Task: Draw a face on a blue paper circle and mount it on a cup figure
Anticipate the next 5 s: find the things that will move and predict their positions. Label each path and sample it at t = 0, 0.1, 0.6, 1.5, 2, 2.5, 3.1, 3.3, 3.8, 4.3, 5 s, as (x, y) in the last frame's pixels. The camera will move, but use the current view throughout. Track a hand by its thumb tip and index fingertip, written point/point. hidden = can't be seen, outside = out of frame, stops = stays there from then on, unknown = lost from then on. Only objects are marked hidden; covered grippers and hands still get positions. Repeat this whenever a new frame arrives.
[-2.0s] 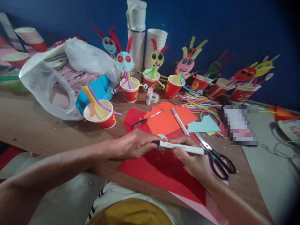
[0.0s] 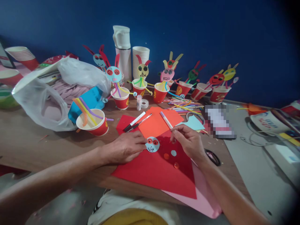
blue paper circle with drawn face: (152, 144) (152, 144) (152, 144) (152, 144) (152, 144) (152, 144) (151, 145) (151, 146) (154, 145) (157, 145) (163, 140)
left hand: (141, 151)/(148, 151) (140, 151)/(148, 151) (142, 151)/(147, 152) (141, 143)/(145, 146) (142, 142)/(145, 146) (142, 141)/(144, 145) (78, 119)/(85, 112) (62, 106)/(64, 98) (59, 112)/(61, 101) (72, 104)/(77, 101) (78, 107)/(80, 104)
right hand: (173, 131)/(172, 132) (174, 131)/(172, 132) (173, 132)/(171, 133) (165, 137)/(163, 136) (154, 148)/(152, 138) (156, 143)/(151, 135) (155, 145)/(150, 135) (156, 144)/(150, 135) (159, 143)/(155, 132) (161, 142)/(159, 130) (166, 138)/(164, 126)

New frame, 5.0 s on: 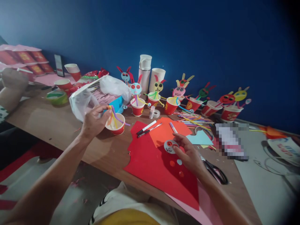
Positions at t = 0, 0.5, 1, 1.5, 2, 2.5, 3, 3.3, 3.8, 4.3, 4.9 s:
blue paper circle with drawn face: (171, 147) (181, 139) (182, 111) (175, 113) (173, 114) (172, 116) (173, 116) (173, 115) (179, 118) (159, 149) (159, 150)
red paper cup with orange, yellow and purple straws: (116, 124) (138, 130) (162, 137) (159, 140) (161, 140) (161, 140) (162, 141) (162, 140) (138, 117) (130, 118) (130, 118)
left hand: (110, 110)/(111, 108) (135, 112)/(137, 111) (169, 117)/(171, 118) (168, 122)/(174, 122) (170, 124)/(173, 123) (171, 125)/(173, 123) (170, 123)/(172, 124) (174, 126)/(174, 124) (143, 103)/(143, 100) (134, 107)/(134, 105) (128, 104)/(128, 99)
right hand: (174, 145)/(173, 135) (185, 137)/(186, 127) (186, 111)/(189, 96) (177, 112)/(179, 100) (176, 114)/(177, 102) (175, 115)/(176, 103) (175, 115)/(176, 103) (176, 114)/(178, 102) (182, 117)/(183, 105) (162, 146)/(158, 136) (169, 143)/(166, 136)

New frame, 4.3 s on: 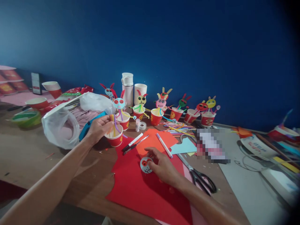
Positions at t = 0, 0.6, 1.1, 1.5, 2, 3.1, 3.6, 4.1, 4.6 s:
roll of clear tape: (142, 126) (142, 126) (142, 126) (142, 126) (141, 126) (157, 145) (153, 148) (150, 148) (147, 143)
left hand: (117, 122)/(118, 120) (111, 120)/(111, 114) unknown
right hand: (150, 161)/(145, 150) (156, 157)/(153, 149) (168, 148)/(166, 144) (166, 149)/(164, 146) (144, 129)/(143, 126) (157, 155)/(156, 149) (155, 159)/(152, 153) (164, 156)/(157, 147) unknown

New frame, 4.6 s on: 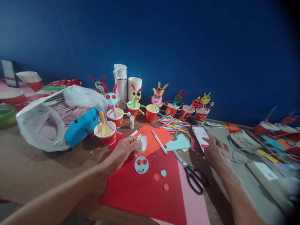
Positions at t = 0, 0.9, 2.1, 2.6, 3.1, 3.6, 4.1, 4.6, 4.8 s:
left hand: (142, 141)/(140, 148) (145, 150)/(145, 148) (139, 151)/(144, 150) (139, 151)/(141, 150) (138, 153)/(145, 151) (135, 153)/(140, 151) (139, 150)/(144, 148) (139, 152)/(143, 151) (142, 151)/(145, 150)

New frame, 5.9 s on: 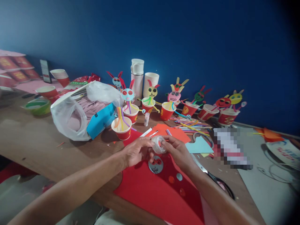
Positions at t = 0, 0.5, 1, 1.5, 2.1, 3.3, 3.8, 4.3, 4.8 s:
roll of clear tape: (159, 144) (159, 142) (160, 140) (160, 144) (159, 141) (163, 140) (175, 153) stops
left hand: (155, 145)/(158, 145) (157, 141)/(160, 144) (154, 135)/(157, 143) (163, 149)/(161, 142) (162, 144)/(160, 138) (162, 143)/(158, 136) (172, 155)/(166, 145) unknown
right hand: (162, 141)/(158, 140) (163, 139)/(158, 140) (161, 147)/(159, 133) (163, 152)/(159, 134) (160, 147)/(159, 135) (164, 147)/(164, 133) (176, 167)/(175, 145) unknown

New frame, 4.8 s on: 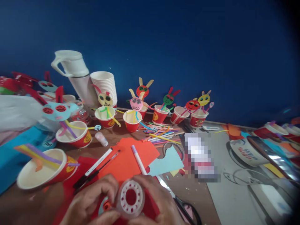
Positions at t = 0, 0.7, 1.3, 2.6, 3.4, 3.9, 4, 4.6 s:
roll of clear tape: (131, 198) (121, 217) (119, 213) outside outside outside stops
left hand: (119, 207)/(115, 201) outside/(107, 206) outside/(116, 211) outside outside outside outside/(111, 224) outside/(112, 224)
right hand: outside/(135, 180) (127, 222)/(126, 201) (126, 220)/(122, 202) outside outside outside outside outside/(116, 224)

